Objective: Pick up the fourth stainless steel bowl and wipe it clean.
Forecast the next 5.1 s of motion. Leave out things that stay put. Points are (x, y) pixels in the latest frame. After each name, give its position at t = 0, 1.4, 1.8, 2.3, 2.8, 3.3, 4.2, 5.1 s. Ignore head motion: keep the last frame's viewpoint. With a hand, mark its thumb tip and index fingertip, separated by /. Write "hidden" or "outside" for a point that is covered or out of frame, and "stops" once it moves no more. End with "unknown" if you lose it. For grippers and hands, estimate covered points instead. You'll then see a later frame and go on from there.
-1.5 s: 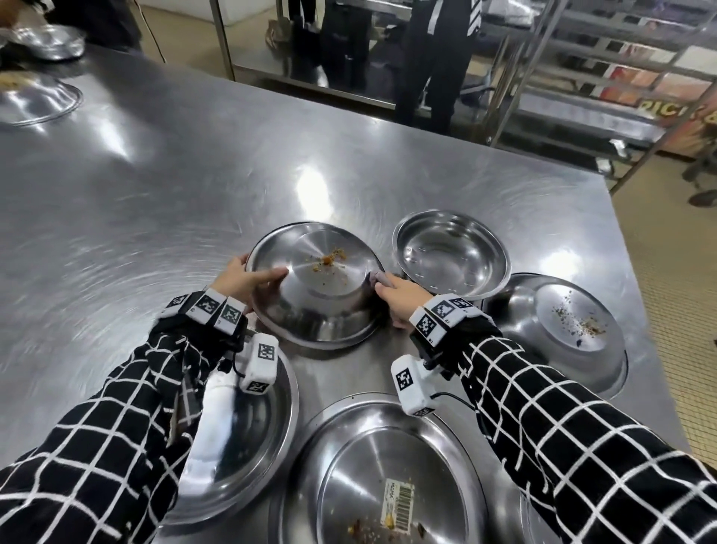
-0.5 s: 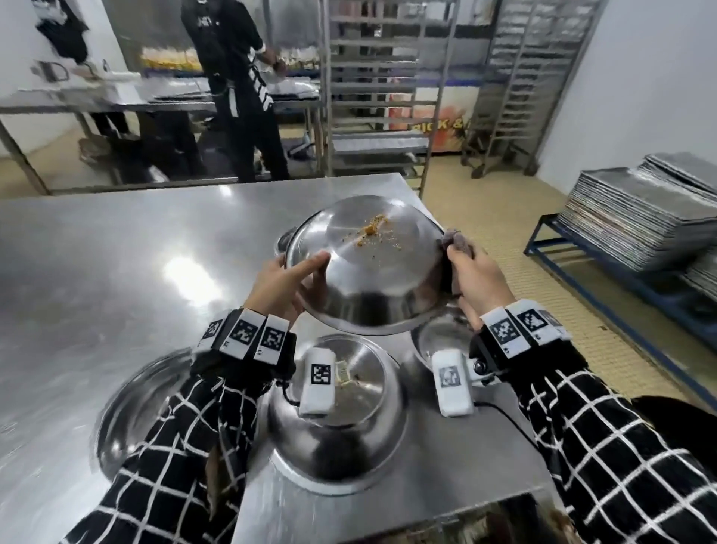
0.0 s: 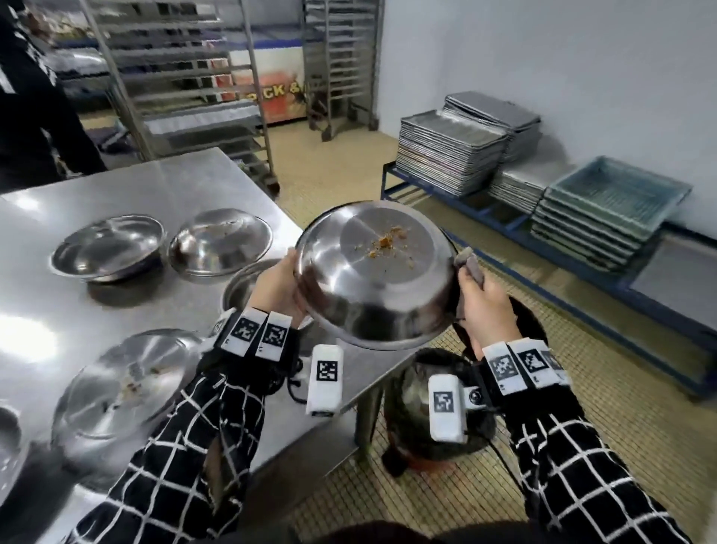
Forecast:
stainless steel bowl: (379, 274) (410, 255) (423, 245) (455, 211) (446, 209) (446, 219) (462, 257) (472, 240)
gray-brown wiping cloth: (469, 266) (462, 254) (442, 235) (466, 199) (473, 209) (483, 209) (456, 220) (477, 202)
left hand: (297, 244)/(321, 266) (378, 243)/(380, 257) (388, 232)/(398, 241) (421, 209)/(430, 210) (410, 203)/(420, 205) (405, 211)/(420, 211) (435, 225)/(438, 234) (445, 208)/(451, 218)
right hand: (455, 264)/(453, 263) (467, 256)/(454, 251) (452, 248)/(432, 232) (465, 206)/(457, 183) (470, 231)/(464, 205) (482, 226)/(477, 201) (467, 228)/(456, 218) (479, 210)/(475, 203)

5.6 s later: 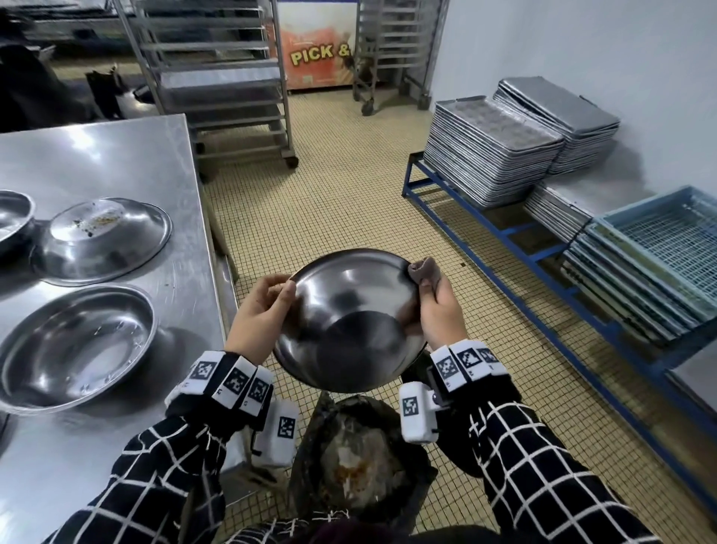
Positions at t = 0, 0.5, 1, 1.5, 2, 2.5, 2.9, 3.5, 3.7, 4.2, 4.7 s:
stainless steel bowl: (352, 320) (346, 337) (337, 318) (334, 307) (347, 311) (347, 334) (329, 330) (348, 313) (350, 307) (348, 314) (364, 333)
gray-brown wiping cloth: (423, 271) (372, 266) (406, 283) (376, 249) (439, 281) (366, 263) (346, 269) (374, 270) (395, 252) (428, 298) (417, 274)
left hand: (293, 283)/(297, 281) (320, 288)/(319, 307) (289, 275)/(296, 292) (300, 271)/(305, 286) (275, 289)/(284, 289) (317, 295)/(324, 285) (295, 287)/(301, 298) (309, 281)/(318, 294) (304, 277)/(314, 286) (283, 290)/(295, 295) (329, 297)/(330, 272)
right hand: (424, 277)/(417, 271) (383, 275)/(382, 258) (403, 289)/(396, 299) (371, 264)/(379, 234) (437, 282)/(432, 271) (373, 266)/(374, 252) (340, 294)/(339, 267) (357, 289)/(368, 264) (396, 263)/(402, 247) (420, 290)/(411, 298) (418, 279)/(409, 272)

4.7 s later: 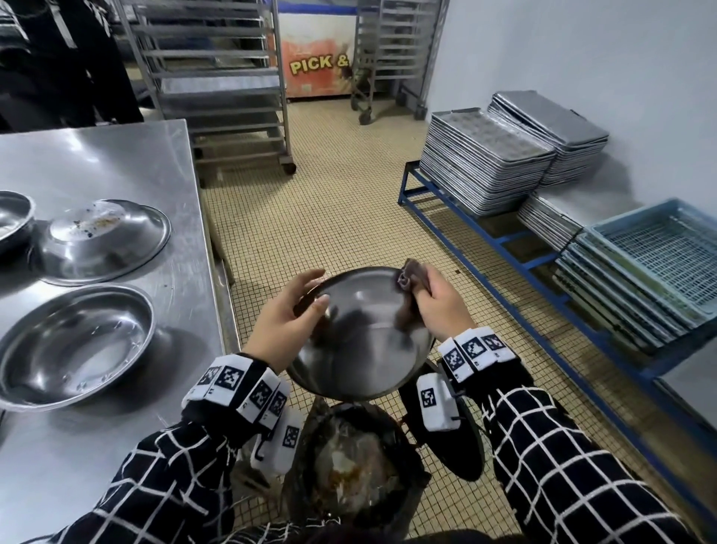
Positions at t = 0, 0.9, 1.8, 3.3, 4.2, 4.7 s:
stainless steel bowl: (360, 333) (351, 315) (354, 318) (338, 303) (365, 321) (361, 320)
gray-brown wiping cloth: (412, 277) (418, 272) (437, 298) (385, 288) (434, 276) (388, 260)
left hand: (327, 297)/(328, 274) (309, 272)/(320, 287) (293, 281)/(300, 281) (290, 272)/(302, 280) (316, 279)/(314, 255) (325, 275)/(334, 284)
right hand: (413, 282)/(404, 275) (413, 282)/(407, 278) (431, 293)/(432, 286) (373, 306)/(371, 294) (430, 273)/(423, 266) (387, 284)/(385, 261)

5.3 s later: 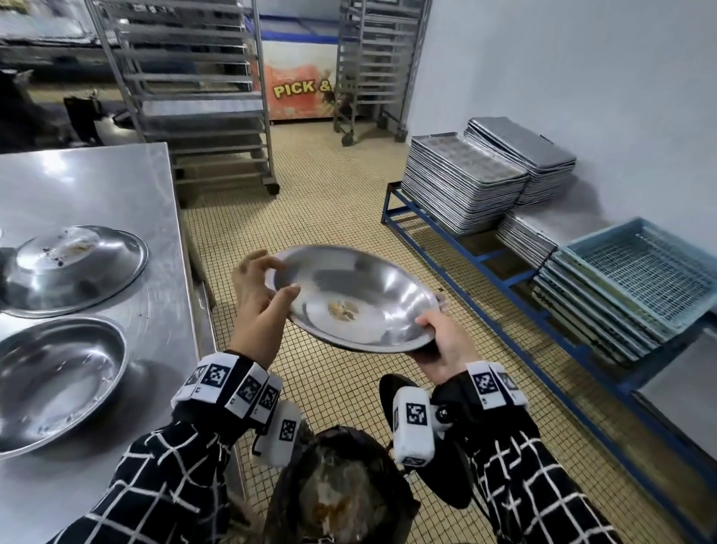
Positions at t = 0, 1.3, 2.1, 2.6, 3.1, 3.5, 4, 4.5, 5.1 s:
stainless steel bowl: (353, 298) (331, 279) (332, 246) (350, 250) (342, 236) (351, 281) (329, 247) (326, 257) (323, 227)
gray-brown wiping cloth: (439, 303) (304, 326) (328, 328) (354, 304) (367, 300) (432, 261) (418, 289) (303, 305) (325, 299)
left hand: (299, 282)/(289, 268) (272, 276)/(277, 275) (287, 271)/(280, 249) (295, 258)/(301, 251) (291, 252)/(292, 237) (290, 266)/(302, 276) (316, 310)/(314, 305) (280, 300)/(287, 305) (286, 281)/(295, 272)
right hand: (414, 321)/(408, 313) (327, 347)/(312, 342) (349, 335)/(328, 323) (340, 326)/(331, 294) (349, 321)/(350, 293) (417, 269)/(434, 257) (401, 283)/(407, 283) (290, 346)/(289, 306) (323, 319)/(319, 292)

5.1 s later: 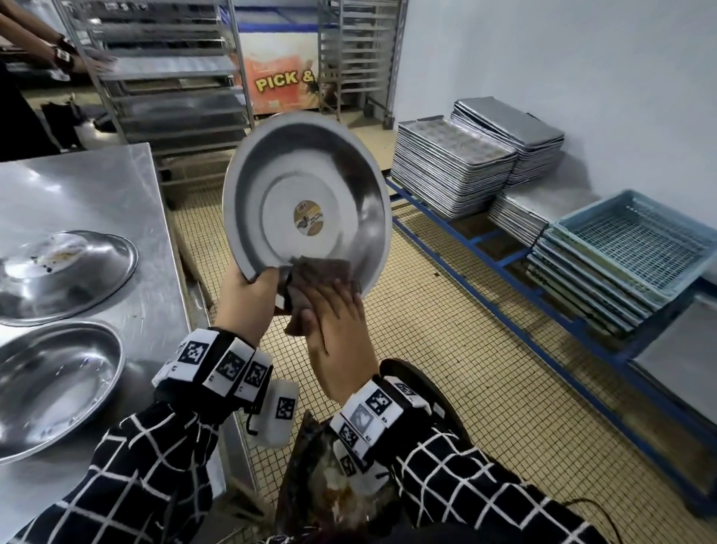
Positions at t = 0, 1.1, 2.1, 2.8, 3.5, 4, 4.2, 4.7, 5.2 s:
stainless steel bowl: (307, 213) (299, 205) (310, 210) (322, 276) (286, 227) (306, 238) (305, 237) (313, 255) (296, 230)
gray-brown wiping cloth: (315, 286) (382, 267) (292, 270) (410, 247) (393, 253) (347, 265) (332, 277) (424, 255) (377, 291)
left hand: (275, 270)/(282, 260) (296, 276)/(289, 267) (256, 256)/(263, 254) (255, 281)/(259, 273) (256, 282)/(261, 277) (260, 280)/(264, 269) (260, 276)/(265, 273) (255, 290)/(259, 279) (288, 287)/(269, 265)
right hand: (314, 305)/(309, 279) (379, 254)/(376, 254) (289, 306)/(277, 282) (397, 254)/(408, 264) (375, 257)/(371, 251) (344, 292)/(340, 270) (326, 304)/(316, 288) (404, 259)/(394, 264) (365, 277)/(365, 280)

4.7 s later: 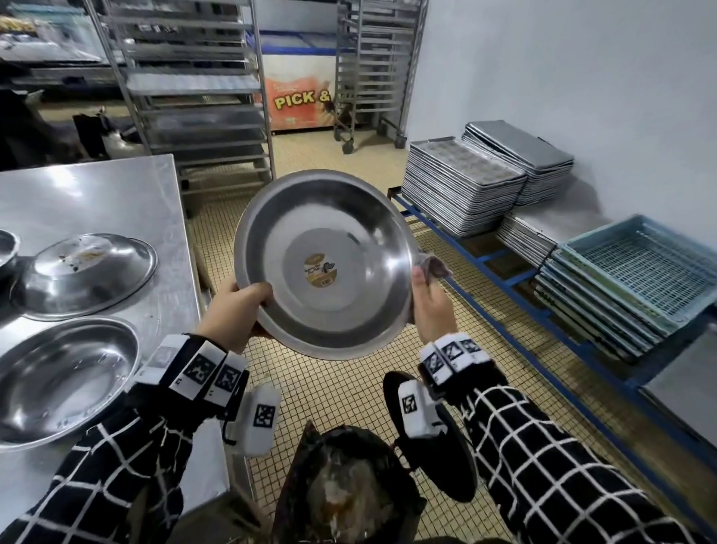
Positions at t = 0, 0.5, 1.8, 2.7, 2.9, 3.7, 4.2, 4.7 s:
stainless steel bowl: (326, 264) (311, 240) (309, 266) (325, 277) (333, 291) (321, 281) (323, 253) (314, 245)
gray-brown wiping cloth: (431, 268) (385, 301) (330, 314) (405, 291) (413, 263) (416, 251) (415, 263) (397, 276)
left hand: (271, 294)/(275, 284) (302, 293)/(286, 271) (262, 266)/(267, 257) (280, 290)/(280, 277) (278, 284)/(282, 285) (256, 266)/(269, 281) (286, 276)/(297, 286) (295, 286)/(307, 294)
right hand: (412, 271)/(402, 276) (374, 287)/(374, 290) (330, 337)/(321, 317) (397, 290)/(400, 283) (405, 269)/(401, 264) (407, 259)/(405, 247) (399, 268)/(406, 255) (383, 278)/(393, 265)

